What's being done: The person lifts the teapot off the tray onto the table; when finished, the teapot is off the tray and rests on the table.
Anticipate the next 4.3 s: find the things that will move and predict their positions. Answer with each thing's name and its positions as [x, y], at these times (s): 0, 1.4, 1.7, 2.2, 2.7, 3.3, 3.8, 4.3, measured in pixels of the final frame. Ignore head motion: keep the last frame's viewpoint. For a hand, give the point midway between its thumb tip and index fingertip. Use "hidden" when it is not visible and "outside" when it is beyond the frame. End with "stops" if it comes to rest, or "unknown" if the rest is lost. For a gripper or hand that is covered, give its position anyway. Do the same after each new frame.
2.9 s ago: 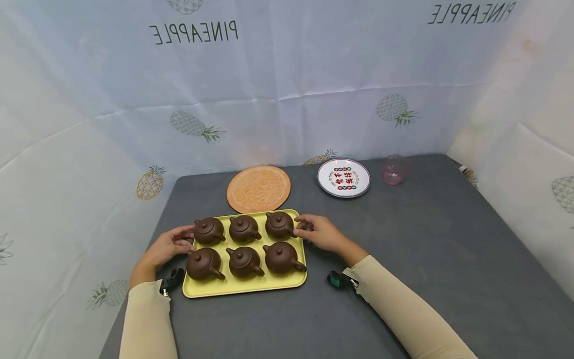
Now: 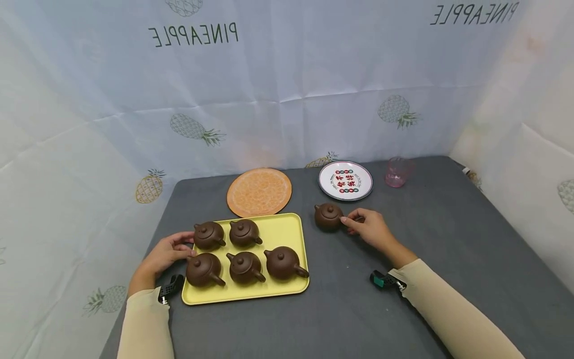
round brown clay teapot: [283, 262] [283, 262] [283, 262] [290, 253] [323, 219] [356, 205] [361, 208] [362, 211]
right hand: [346, 221] [299, 276] [302, 272] [311, 259] [341, 228] [377, 215] [380, 217] [381, 218]

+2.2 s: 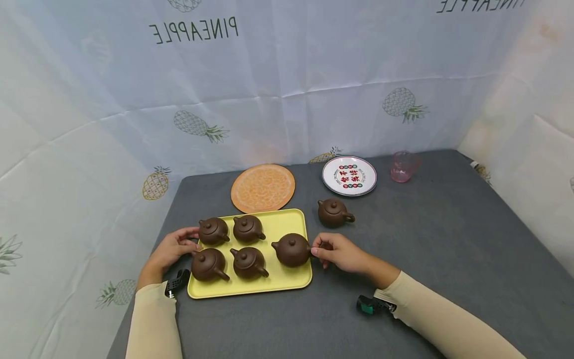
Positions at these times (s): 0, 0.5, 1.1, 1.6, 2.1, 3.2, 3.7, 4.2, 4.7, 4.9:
round brown clay teapot: [292, 249] [325, 215] [360, 201] [365, 204] stops
right hand: [314, 255] [344, 224] [381, 210] [384, 213] [385, 214] [318, 221] [268, 234] [254, 235] stops

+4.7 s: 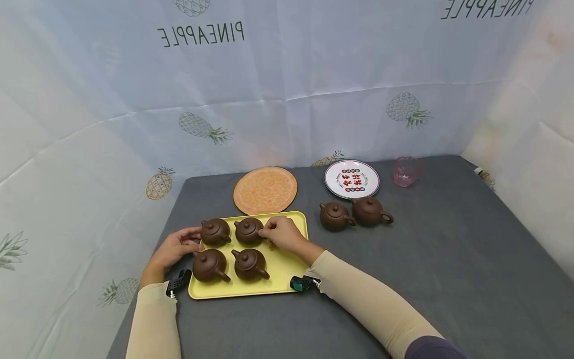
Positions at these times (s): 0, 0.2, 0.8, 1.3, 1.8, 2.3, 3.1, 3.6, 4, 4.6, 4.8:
brown clay teapot: [248, 231] [249, 232] [255, 229] [289, 210] [337, 195] [389, 192] [404, 206] stops
right hand: [260, 236] [260, 235] [268, 232] [306, 213] [361, 198] [414, 197] [429, 211] [428, 210] [408, 203] [291, 256] [267, 271]

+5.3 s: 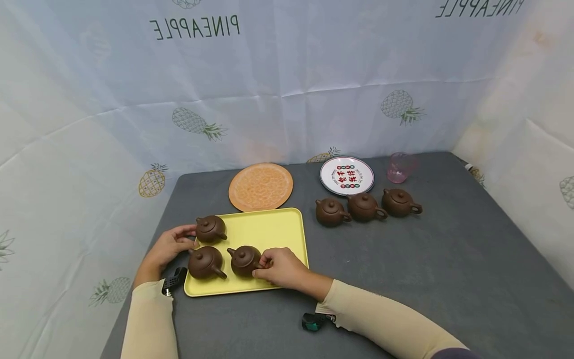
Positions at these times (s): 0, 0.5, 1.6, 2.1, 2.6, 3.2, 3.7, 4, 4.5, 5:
brown clay teapot: [245, 260] [245, 259] [316, 243] [332, 246] stops
right hand: [255, 277] [260, 269] [334, 253] [350, 257] [350, 256] [328, 240] [260, 263] [232, 275] [216, 279] [215, 279]

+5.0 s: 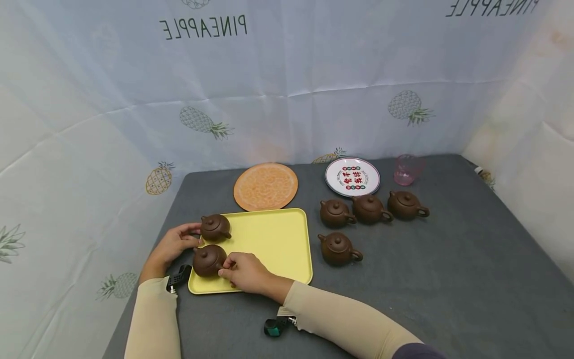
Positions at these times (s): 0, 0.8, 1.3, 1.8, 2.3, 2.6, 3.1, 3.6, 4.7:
round brown clay teapot: [209, 260] [228, 251] [279, 242] [331, 228] [361, 232] [368, 235] [375, 242] stops
right hand: [218, 277] [244, 263] [299, 252] [355, 243] [388, 244] [395, 248] [400, 253] [399, 255] [293, 252]

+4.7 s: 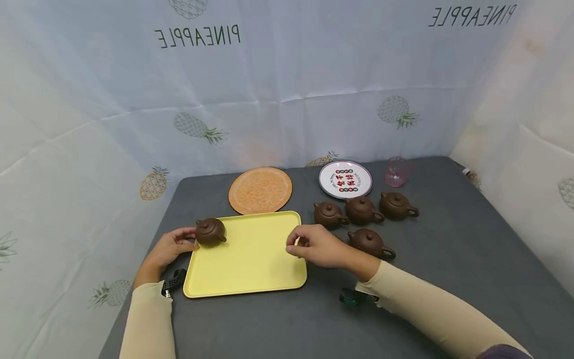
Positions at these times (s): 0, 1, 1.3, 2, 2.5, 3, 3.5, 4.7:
brown clay teapot: [210, 231] [208, 232] [209, 232] [210, 228] [228, 225] [275, 216] [332, 211] [406, 238]
right hand: [287, 252] [214, 239] [216, 241] [221, 235] [244, 230] [295, 222] [355, 220] [432, 244]

